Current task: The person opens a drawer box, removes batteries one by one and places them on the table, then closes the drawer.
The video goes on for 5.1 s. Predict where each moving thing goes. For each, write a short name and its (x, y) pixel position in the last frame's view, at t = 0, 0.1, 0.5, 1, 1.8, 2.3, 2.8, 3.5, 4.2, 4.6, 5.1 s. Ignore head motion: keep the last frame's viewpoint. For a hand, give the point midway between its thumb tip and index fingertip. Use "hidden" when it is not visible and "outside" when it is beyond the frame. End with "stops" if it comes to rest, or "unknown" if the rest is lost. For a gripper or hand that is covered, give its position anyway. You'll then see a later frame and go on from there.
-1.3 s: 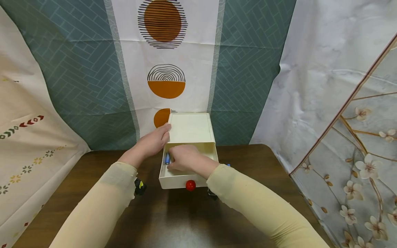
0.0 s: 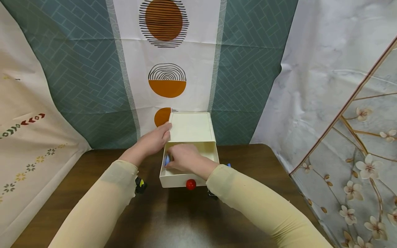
blue battery: (167, 161) (167, 161) (167, 161) (168, 161) (171, 159) (174, 157) (178, 155) (190, 151) (202, 149) (209, 149) (220, 150)
right hand: (167, 165) (167, 165) (167, 165) (169, 166) (170, 163) (172, 162) (177, 159) (188, 154) (201, 152) (208, 151) (219, 152)

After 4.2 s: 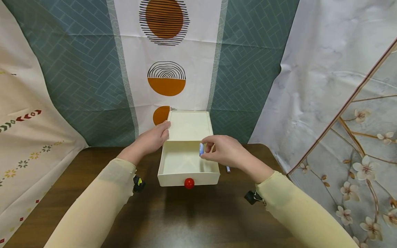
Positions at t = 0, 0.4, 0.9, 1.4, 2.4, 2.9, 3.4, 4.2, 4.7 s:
blue battery: (202, 149) (209, 149) (219, 149) (229, 150) (235, 158) (234, 161) (234, 164) stops
right hand: (200, 151) (207, 151) (218, 152) (227, 153) (234, 158) (233, 162) (233, 165) stops

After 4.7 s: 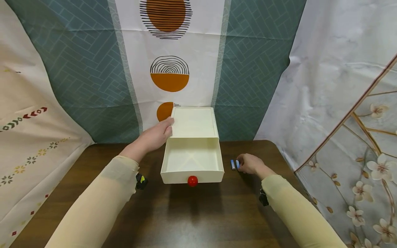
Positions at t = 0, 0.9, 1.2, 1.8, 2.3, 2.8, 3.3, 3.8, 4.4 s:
right hand: (237, 165) (238, 163) (237, 163) (229, 161) (223, 161) (214, 168) (199, 178) (190, 184) (189, 182)

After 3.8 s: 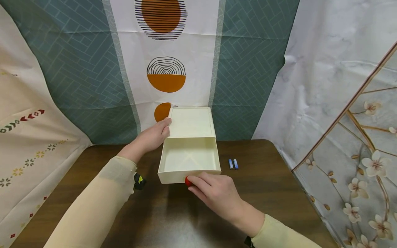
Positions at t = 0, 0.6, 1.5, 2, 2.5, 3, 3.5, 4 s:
cream drawer with red knob: (189, 163) (189, 163) (190, 154) (190, 149) (190, 146) stops
right hand: (186, 183) (186, 182) (186, 168) (185, 159) (186, 152) (186, 150) (186, 151) (187, 159)

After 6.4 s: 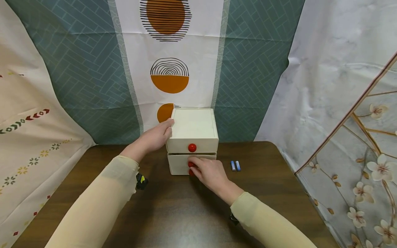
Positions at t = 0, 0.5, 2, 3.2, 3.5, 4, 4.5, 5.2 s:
cream drawer with red knob: (192, 161) (192, 163) (191, 168) stops
right hand: (187, 165) (188, 170) (187, 183) (187, 183) (184, 174) (180, 165) (177, 165) (173, 169)

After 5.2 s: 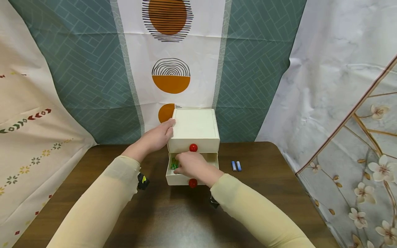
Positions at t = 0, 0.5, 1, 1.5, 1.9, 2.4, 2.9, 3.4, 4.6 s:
right hand: (174, 169) (173, 169) (174, 170) (174, 174) (174, 177) (176, 175) (176, 175) stops

